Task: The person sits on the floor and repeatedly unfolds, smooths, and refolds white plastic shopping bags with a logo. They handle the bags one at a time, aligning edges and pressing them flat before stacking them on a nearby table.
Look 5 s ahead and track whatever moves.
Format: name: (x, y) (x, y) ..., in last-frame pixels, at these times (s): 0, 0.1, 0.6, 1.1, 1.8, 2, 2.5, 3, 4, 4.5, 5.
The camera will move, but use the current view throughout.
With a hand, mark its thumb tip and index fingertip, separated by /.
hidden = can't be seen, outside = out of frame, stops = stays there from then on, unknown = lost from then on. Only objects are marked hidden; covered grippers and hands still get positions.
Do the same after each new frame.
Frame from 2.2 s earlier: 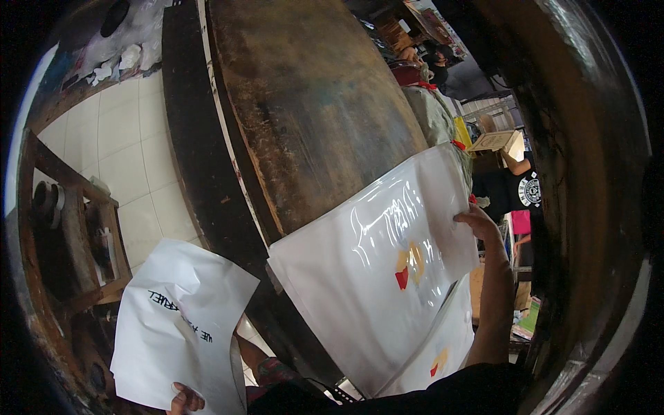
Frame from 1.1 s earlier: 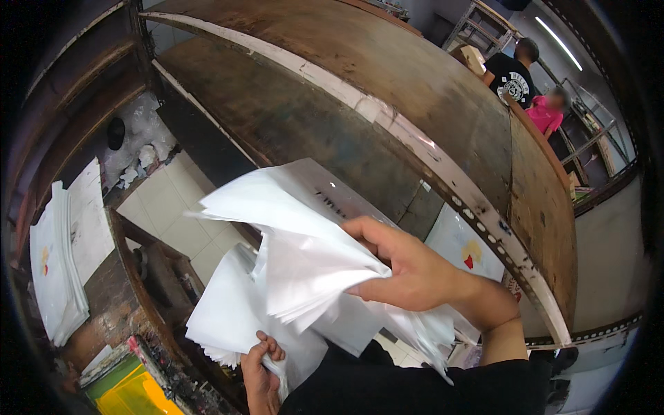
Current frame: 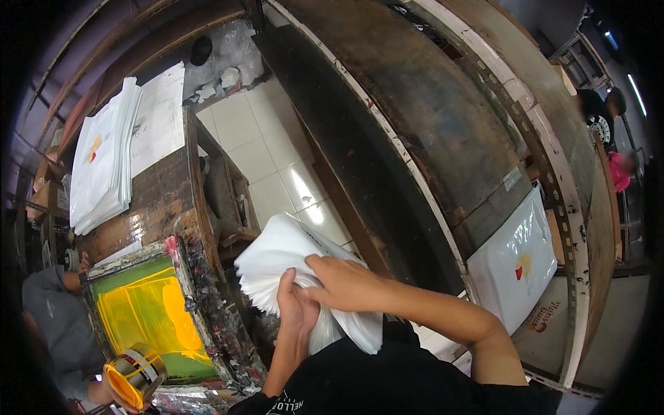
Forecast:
bundle of white printed plastic bags: (296, 268) (295, 266) (324, 249) (335, 272) (346, 299) (348, 295) (345, 290) (345, 292) (349, 295) (341, 298) (320, 287)
small stack of white printed plastic bags: (516, 265) (516, 265) (516, 265) (516, 265) (511, 274) (513, 275) (511, 273) (512, 274) (497, 269) (488, 268) (460, 260)
left hand: (293, 269)/(302, 256) (291, 265)/(304, 255) (319, 260)/(336, 262) (336, 281)/(337, 279) (334, 312)/(337, 308) (340, 312)/(344, 307) (342, 312)/(343, 310) (341, 312)/(342, 310) (344, 310)/(345, 306) (347, 306)/(347, 302) (343, 288)/(340, 281)
right hand: (307, 288)/(313, 265) (311, 293)/(317, 271) (336, 294)/(339, 267) (514, 217)/(513, 210) (549, 223)/(551, 213) (556, 217)/(556, 215) (547, 226)/(549, 216) (548, 228)/(550, 218) (529, 241)/(533, 234) (509, 261)/(513, 242) (519, 283)/(500, 243)

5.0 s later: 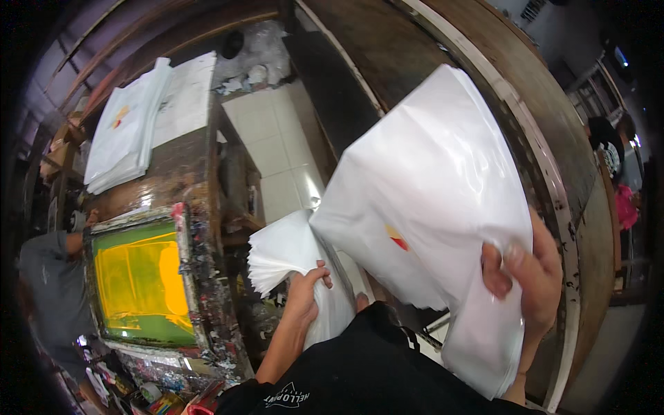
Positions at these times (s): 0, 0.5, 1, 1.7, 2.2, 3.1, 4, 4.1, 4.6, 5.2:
bundle of white printed plastic bags: (301, 265) (267, 224) (271, 163) (252, 76) (227, 44) (178, 61) (206, 94) (207, 96) (213, 107) (192, 104)
small stack of white printed plastic bags: (436, 213) (310, 192) hidden hidden hidden hidden hidden hidden hidden hidden
left hand: (325, 269)/(323, 264) (292, 206)/(301, 206) (275, 143)/(285, 153) (271, 60)/(272, 66) (236, 26)/(238, 30) (158, 18)/(160, 20) (187, 83)/(190, 83) (190, 86)/(193, 86) (204, 90)/(206, 91) (195, 73)/(195, 76)
right hand: (511, 247)/(488, 207) (308, 189)/(299, 168) (291, 164)/(289, 146) (285, 35)/(288, 31) (250, 43)/(246, 57) (200, 80)/(207, 93) (211, 96)/(212, 100) (210, 97)/(212, 101) (204, 111)/(206, 115) (229, 114)/(234, 121)

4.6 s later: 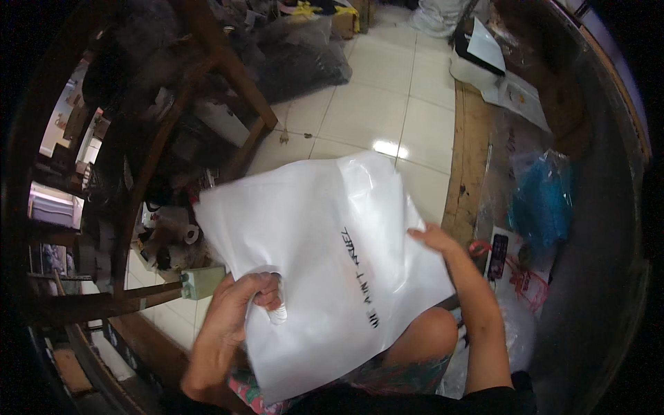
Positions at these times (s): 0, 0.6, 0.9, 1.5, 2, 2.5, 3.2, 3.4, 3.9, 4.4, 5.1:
bundle of white printed plastic bags: (327, 265) (362, 214) (322, 295) (310, 287) (330, 232) (338, 244) (338, 245) (341, 248) (343, 252) stops
left hand: (271, 280)/(272, 283) (290, 303)/(289, 288) (267, 351)/(280, 312) (258, 345)/(262, 302) (297, 300)/(298, 298) (301, 300)/(299, 286) (317, 303)/(304, 297) (314, 307)/(306, 301) (291, 288)/(290, 290) (310, 294)/(282, 285) (307, 289)/(311, 290)
right hand: (406, 231)/(405, 230) (350, 282)/(339, 280) (359, 276)/(350, 275) (362, 249)/(360, 242) (412, 188)/(408, 178) (414, 204)/(408, 194) (411, 213)/(411, 202) (418, 221)/(417, 209) (402, 211)/(404, 207) (408, 211)/(409, 205) (405, 217)/(404, 204)

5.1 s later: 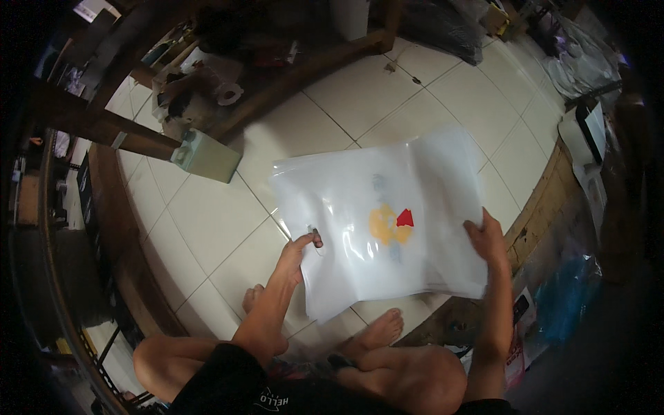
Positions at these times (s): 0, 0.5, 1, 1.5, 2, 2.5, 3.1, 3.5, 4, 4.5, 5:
bundle of white printed plastic bags: (382, 223) (355, 221) (356, 218) (314, 234) (371, 196) (342, 204) (263, 227) (266, 218) (256, 220) (308, 228) (310, 226)
left hand: (312, 235)/(316, 239) (310, 238)/(315, 236) (327, 232)/(325, 226) (306, 246)/(298, 234) (342, 266)/(335, 230) unknown
right hand: (465, 223)/(470, 209) (416, 226)/(431, 202) (398, 232)/(414, 193) (331, 215)/(344, 201) (400, 217)/(402, 185) (404, 308)/(422, 131) (252, 317)/(243, 201) (277, 296)/(289, 158) (256, 264)/(260, 148) (338, 228)/(378, 111) (315, 192)/(348, 102)

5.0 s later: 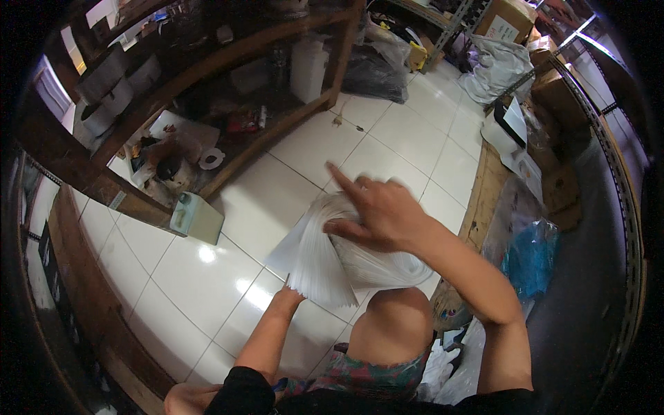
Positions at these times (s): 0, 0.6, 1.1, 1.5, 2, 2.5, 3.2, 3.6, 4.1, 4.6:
bundle of white printed plastic bags: (337, 249) (348, 245) (358, 240) (361, 238) (355, 200) (316, 250) (334, 239) stops
right hand: (337, 224)/(346, 157) (379, 243)/(395, 161) (442, 240)/(466, 194) (349, 282)/(357, 264) (395, 223)/(395, 215) (350, 250)/(353, 226) (398, 217)/(403, 203) (395, 219)/(398, 208) (392, 219)/(396, 192) (380, 249)/(378, 220)

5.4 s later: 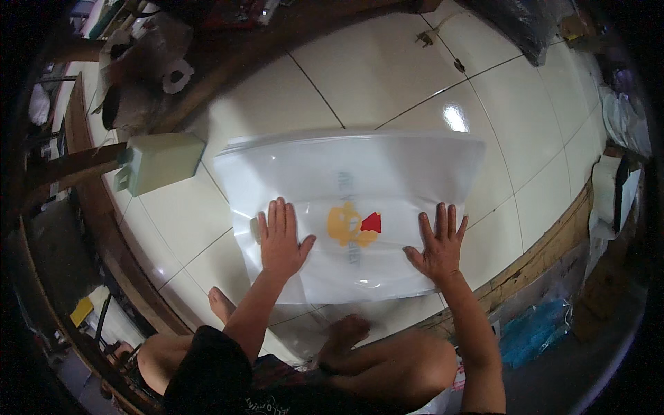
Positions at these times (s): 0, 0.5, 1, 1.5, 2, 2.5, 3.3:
bundle of white printed plastic bags: (351, 216) (345, 215) (343, 213) (344, 210) (349, 212) (342, 205) (346, 205)
left hand: (311, 239)/(286, 206) (317, 234)/(292, 202) (387, 193)/(369, 154) (293, 190)/(271, 160) (287, 185)/(268, 156) (409, 264)/(410, 232) (257, 220)/(230, 213)
right hand: (407, 247)/(422, 213) (403, 189)/(418, 145) (403, 189)/(416, 146) (407, 184)/(420, 142) (405, 258)/(429, 226) (407, 253)/(428, 222) (449, 211)/(464, 199)

